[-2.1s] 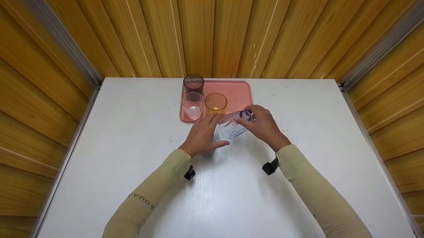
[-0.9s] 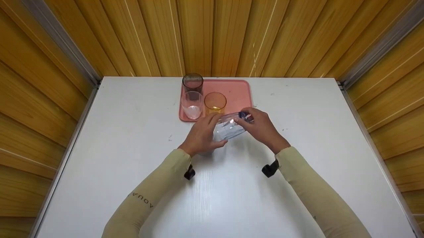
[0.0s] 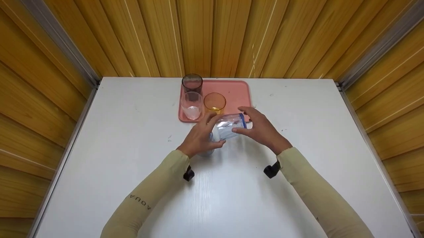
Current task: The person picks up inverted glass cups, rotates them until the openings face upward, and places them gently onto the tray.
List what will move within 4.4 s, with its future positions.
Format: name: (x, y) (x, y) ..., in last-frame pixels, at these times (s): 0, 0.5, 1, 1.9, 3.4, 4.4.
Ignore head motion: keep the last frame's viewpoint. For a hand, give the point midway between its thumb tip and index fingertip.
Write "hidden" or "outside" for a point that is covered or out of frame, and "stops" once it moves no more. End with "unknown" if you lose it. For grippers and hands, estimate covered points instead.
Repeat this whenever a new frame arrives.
right hand: (239, 121) (236, 127) (234, 130) (235, 128) (234, 130) (238, 128)

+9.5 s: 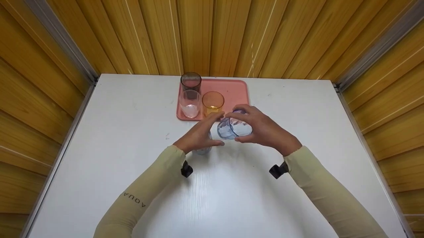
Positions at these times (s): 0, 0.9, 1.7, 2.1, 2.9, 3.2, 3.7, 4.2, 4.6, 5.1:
blue-tinted glass cup: (235, 125) (238, 121) (242, 116) (243, 112) (242, 109) (241, 108) (240, 108) (238, 108) stops
left hand: (228, 131) (223, 139) (219, 139) stops
right hand: (235, 131) (238, 126) (243, 119) (242, 115) (240, 112) (239, 110) (237, 110) (234, 110) stops

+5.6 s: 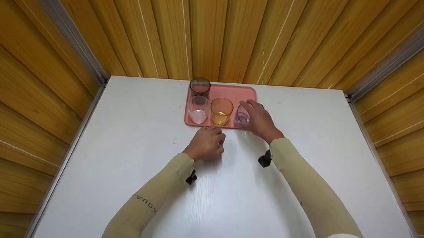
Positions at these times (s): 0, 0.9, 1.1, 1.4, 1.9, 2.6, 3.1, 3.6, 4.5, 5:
clear bluish glass cup: hidden hidden hidden hidden (213, 146) (215, 144) (216, 140) (218, 136) (223, 136) (226, 135)
left hand: (224, 147) (225, 147) (224, 147) (225, 147) (225, 148) (228, 140) (228, 135) (227, 128) (229, 123) (231, 122)
right hand: (243, 115) (244, 113) (244, 113) (245, 113) (245, 113) (245, 119) (241, 125) (236, 132) (230, 138) (231, 139)

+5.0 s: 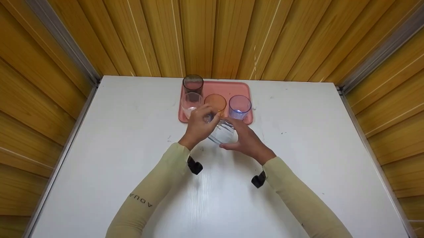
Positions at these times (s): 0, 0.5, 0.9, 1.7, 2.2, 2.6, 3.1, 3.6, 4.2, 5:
clear bluish glass cup: (220, 130) (223, 131) (225, 132) (224, 130) (224, 129) (226, 131) (228, 131) (230, 131) (232, 131) (240, 120)
left hand: (224, 117) (230, 126) (228, 134) (228, 133) (228, 132) (229, 134) (230, 134) (231, 135) (220, 130) (211, 120)
right hand: (225, 134) (228, 134) (232, 135) (232, 132) (233, 128) (232, 131) (231, 133) (232, 134) (235, 130) (242, 120)

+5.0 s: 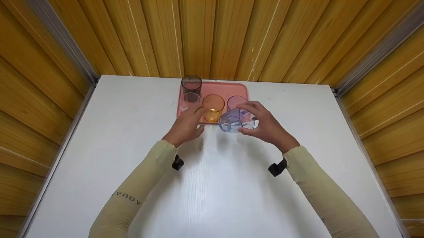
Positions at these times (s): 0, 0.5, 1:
clear bluish glass cup: (238, 120) (242, 114) (242, 109)
left hand: (210, 120) (207, 115) (205, 110)
right hand: (240, 121) (243, 115) (244, 109)

